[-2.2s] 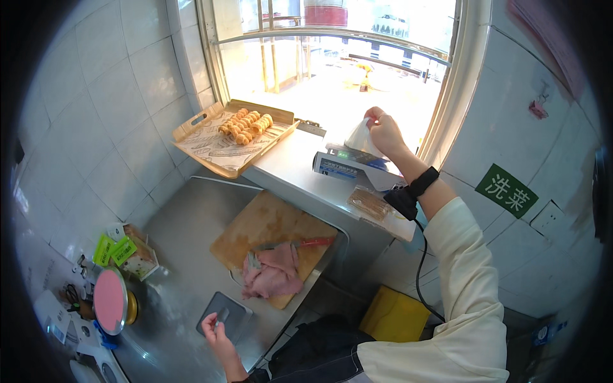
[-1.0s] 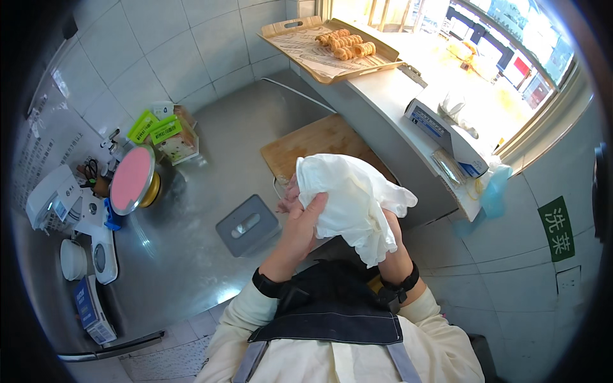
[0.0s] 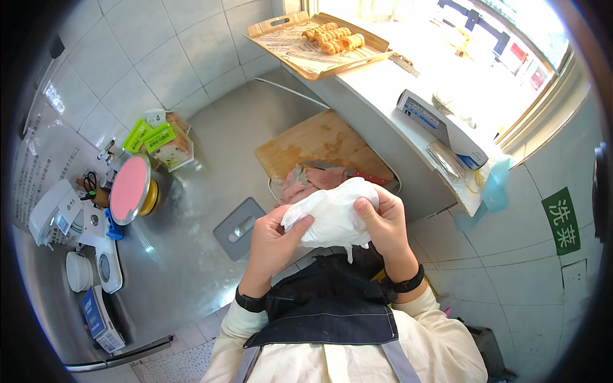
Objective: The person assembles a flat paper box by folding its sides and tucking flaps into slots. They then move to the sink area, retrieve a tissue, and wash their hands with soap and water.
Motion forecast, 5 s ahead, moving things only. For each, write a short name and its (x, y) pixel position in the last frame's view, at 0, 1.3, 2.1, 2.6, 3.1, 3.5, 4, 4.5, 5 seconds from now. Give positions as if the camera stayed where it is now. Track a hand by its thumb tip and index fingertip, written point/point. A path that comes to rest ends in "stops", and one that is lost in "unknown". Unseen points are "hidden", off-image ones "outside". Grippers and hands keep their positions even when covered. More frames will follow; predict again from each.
bunch of white disposable gloves: (331, 216) (264, 221) (305, 200) (319, 223) (330, 237) (320, 234) (339, 212) (336, 213) (343, 221)
left hand: (311, 221)/(309, 206) (233, 224)/(225, 194) (301, 210)/(302, 198) (282, 208)/(289, 188) (318, 239)/(329, 213) (280, 215)/(288, 209) (333, 211)/(339, 187) (294, 182)/(320, 178) (264, 187)/(328, 192)

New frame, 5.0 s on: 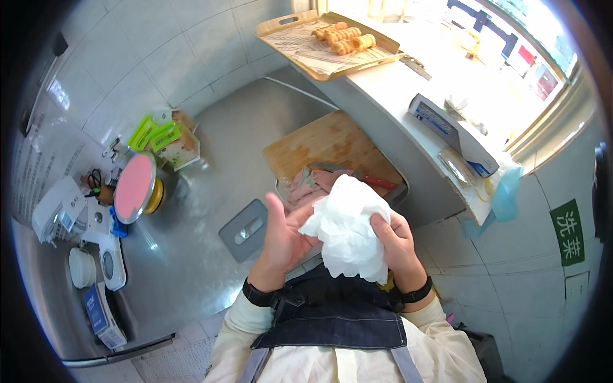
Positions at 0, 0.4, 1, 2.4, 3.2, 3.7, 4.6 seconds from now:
bunch of white disposable gloves: (350, 228) (340, 228) (306, 235) (302, 224) (306, 231) (305, 235) (323, 236)
left hand: (270, 192)/(334, 198) (320, 204)/(338, 192) (300, 225)/(300, 209) (264, 202)/(295, 187) (298, 205)/(301, 198) (304, 213)/(307, 199) (339, 259)/(332, 215)
right hand: (373, 218)/(353, 206) (354, 228)/(352, 218) (507, 61)/(497, 61) (459, 100)/(439, 93) (336, 214)/(334, 217) (339, 218)/(338, 212) (345, 229)/(342, 220)

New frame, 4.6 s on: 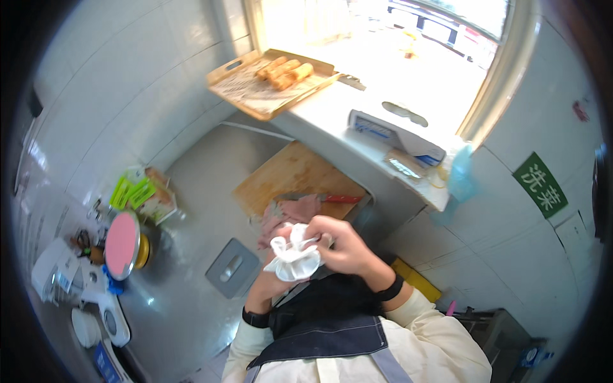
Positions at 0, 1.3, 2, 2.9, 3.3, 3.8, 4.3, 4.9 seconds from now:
bunch of white disposable gloves: (294, 257) (275, 269) (270, 273) (282, 263) (231, 312) (246, 304) (241, 288) (288, 265)
tissue box with grey lid: (232, 268) (232, 268) (232, 268) (232, 268) (232, 268) (244, 259) (384, 67) (408, 99)
left hand: (314, 274)/(300, 236) (255, 242)/(265, 243) (258, 252)/(262, 250) (257, 240)/(281, 236) (210, 302)/(213, 297) (238, 294)/(236, 288) (220, 268)/(224, 262) (284, 252)/(281, 237)
right hand: (312, 246)/(307, 239) (400, 112)/(405, 110) (399, 115)/(395, 116) (307, 210)/(304, 210) (273, 252)/(269, 239) (252, 248)/(266, 246) (415, 77)/(441, 58) (427, 95)/(430, 100)

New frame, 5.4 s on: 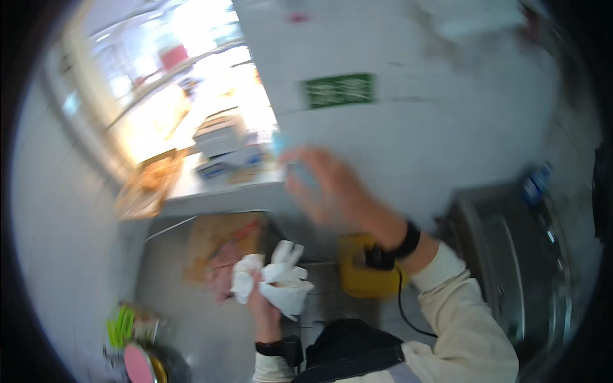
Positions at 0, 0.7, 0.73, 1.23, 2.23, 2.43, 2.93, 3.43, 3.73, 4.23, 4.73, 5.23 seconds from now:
bunch of white disposable gloves: (275, 282) (491, 270) (495, 269) (510, 265) (516, 258) (512, 258) (514, 247) (514, 256) stops
left hand: (255, 272)/(257, 265) (500, 255)/(501, 251) (502, 254)/(503, 250) (511, 252)/(516, 258) (516, 252)/(518, 253) (514, 250)/(516, 252) (514, 249)/(515, 253) (521, 252)/(523, 257) (519, 254)/(521, 258) (521, 254)/(521, 260) (525, 250)/(525, 256) (522, 258)/(522, 261)
right hand: (289, 186)/(284, 156) (488, 285)/(501, 266) (492, 283)/(504, 266) (535, 267)/(534, 260) (546, 222)/(544, 224) (530, 226)/(534, 230) (518, 253)/(518, 249) (520, 254)/(519, 251) (523, 254)/(523, 250) (525, 253)/(523, 254) (522, 256)/(525, 251) (519, 261)/(521, 258)

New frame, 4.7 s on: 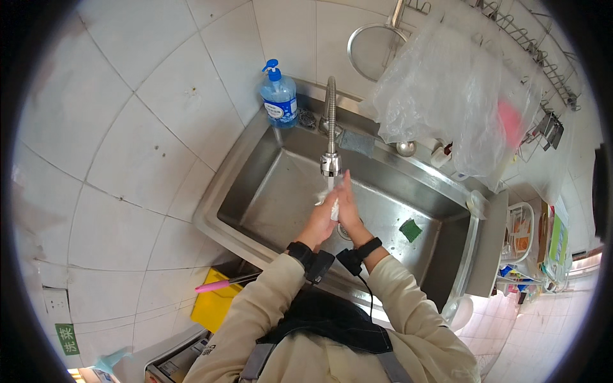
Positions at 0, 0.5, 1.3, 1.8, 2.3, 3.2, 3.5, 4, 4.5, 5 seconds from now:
bunch of white disposable gloves: (330, 205) (329, 202) (275, 192) (254, 124) (259, 95) (292, 204) (303, 216) (305, 211) (312, 209) (307, 213)
left hand: (331, 192)/(340, 190) (336, 200)/(341, 197) (264, 183)/(275, 179) (251, 118)/(252, 110) (265, 92)/(259, 85) (290, 190)/(300, 185) (308, 212)/(315, 204) (309, 205)/(315, 199) (318, 208)/(324, 205) (305, 202)/(322, 199)
right hand: (337, 193)/(338, 179) (339, 198)/(341, 188) (354, 156)/(350, 159) (267, 64)/(273, 61) (271, 66)/(275, 73) (297, 196)/(303, 179) (306, 215)/(305, 206) (314, 221)/(320, 204) (312, 206)/(312, 190) (310, 210)/(311, 187)

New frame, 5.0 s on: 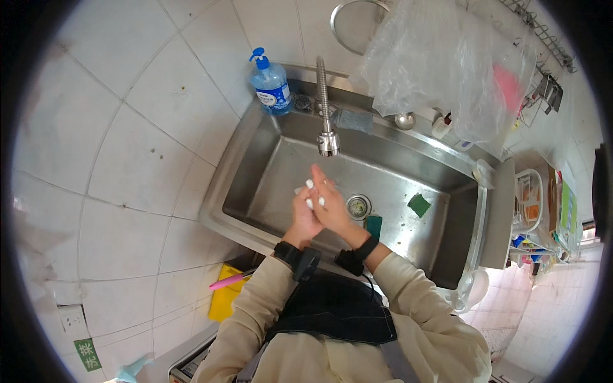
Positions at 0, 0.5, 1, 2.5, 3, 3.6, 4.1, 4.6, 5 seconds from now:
bunch of white disposable gloves: (312, 195) (318, 204) (308, 201) (323, 202) (323, 196) (327, 201) (321, 208) (322, 215) (326, 201)
left hand: (310, 184)/(327, 180) (317, 191)/(325, 186) (311, 186)/(325, 182) (325, 187)/(328, 184) (310, 184)/(325, 187) (316, 192)/(331, 192) (314, 191)/(325, 187) stops
right hand: (315, 191)/(314, 168) (323, 192)/(320, 175) (313, 208)/(310, 190) (324, 219)/(348, 184) (321, 211)/(326, 185) (321, 197)/(321, 195) (317, 208)/(314, 197) (320, 213)/(315, 203) (322, 194)/(325, 180)

